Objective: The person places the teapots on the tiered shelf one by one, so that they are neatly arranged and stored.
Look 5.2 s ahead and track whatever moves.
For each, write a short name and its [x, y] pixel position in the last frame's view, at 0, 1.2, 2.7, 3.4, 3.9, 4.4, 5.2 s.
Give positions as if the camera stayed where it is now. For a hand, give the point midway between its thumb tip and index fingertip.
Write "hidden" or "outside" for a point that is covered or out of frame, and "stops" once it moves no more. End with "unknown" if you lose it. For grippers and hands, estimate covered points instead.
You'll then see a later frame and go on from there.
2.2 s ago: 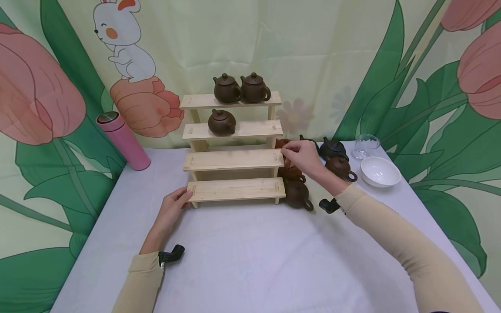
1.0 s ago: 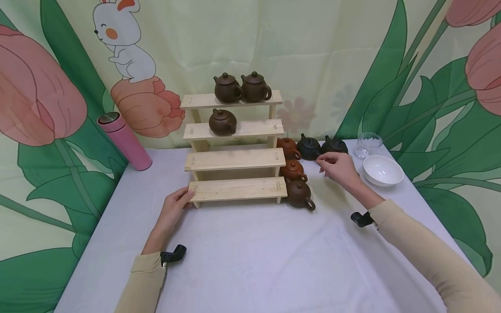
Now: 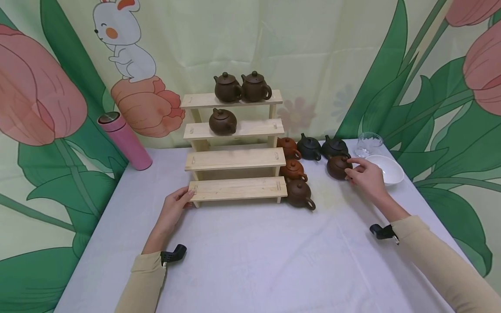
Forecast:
dark brown clay teapot: [338, 167] [340, 167] [332, 153] [321, 139] [309, 131] [297, 123] [272, 120]
right hand: [351, 165] [357, 175] [346, 163] [337, 149] [326, 140] [314, 131] [290, 125]

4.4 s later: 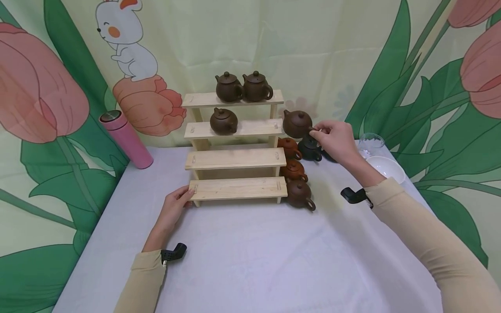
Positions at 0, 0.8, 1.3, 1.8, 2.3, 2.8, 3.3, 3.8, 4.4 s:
dark brown clay teapot: [297, 123] [273, 119] [261, 119] [254, 119] stops
right hand: [315, 131] [291, 125] [278, 123] [270, 122] [265, 122] [265, 122] [267, 124] [289, 128] [311, 146]

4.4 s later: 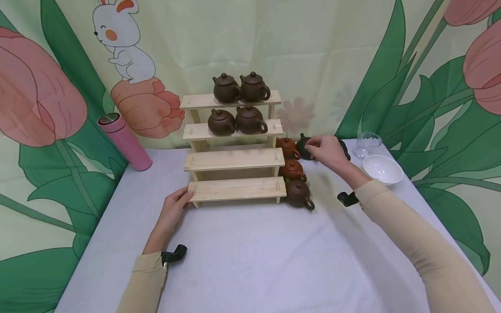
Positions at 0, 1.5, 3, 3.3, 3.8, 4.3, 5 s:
orange clay teapot with ridged lid: [292, 170] [292, 170] [294, 169] [298, 167] [303, 162] [301, 161] [275, 160]
right hand: [309, 146] [307, 174] [308, 174] [313, 170] [320, 164] [320, 161] [295, 161]

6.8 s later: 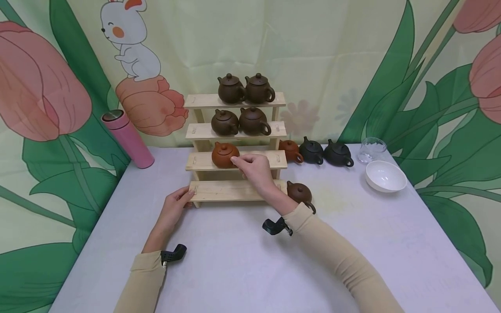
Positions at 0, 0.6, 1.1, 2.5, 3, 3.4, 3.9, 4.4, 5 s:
round brown clay teapot: [300, 195] [300, 195] [300, 195] [300, 195] [300, 197] [304, 192] [308, 178] [300, 165] [274, 156]
right hand: [235, 162] [253, 155] [280, 160] [314, 210] [314, 208] [319, 204] [325, 192] [316, 178] [289, 168]

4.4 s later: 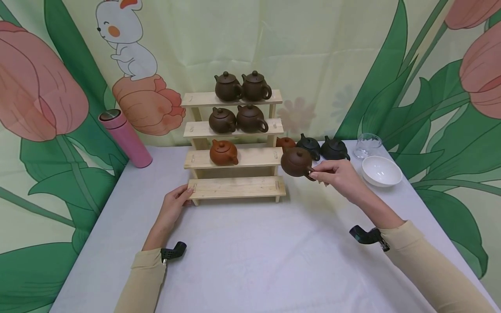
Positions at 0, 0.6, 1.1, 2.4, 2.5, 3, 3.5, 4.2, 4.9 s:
round brown clay teapot: [297, 162] [271, 153] [255, 151] stops
smooth orange clay teapot: [286, 144] [286, 144] [286, 144] [286, 144] [286, 144] [286, 144] [286, 148] [292, 155] [300, 160]
right hand: [313, 174] [287, 164] [270, 161] [297, 153] [298, 154] [299, 155] [294, 160] [303, 163] [317, 170]

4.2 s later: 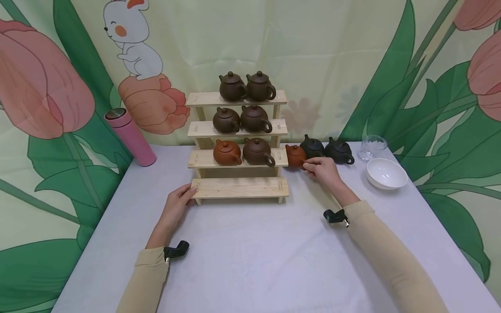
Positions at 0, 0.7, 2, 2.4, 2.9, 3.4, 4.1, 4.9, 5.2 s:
smooth orange clay teapot: [296, 156] [304, 161] [299, 182] [278, 187] [246, 185] [227, 182] [222, 182] stops
right hand: [307, 164] [321, 171] [319, 194] [298, 198] [263, 195] [241, 192] [237, 195] [286, 178] [303, 168]

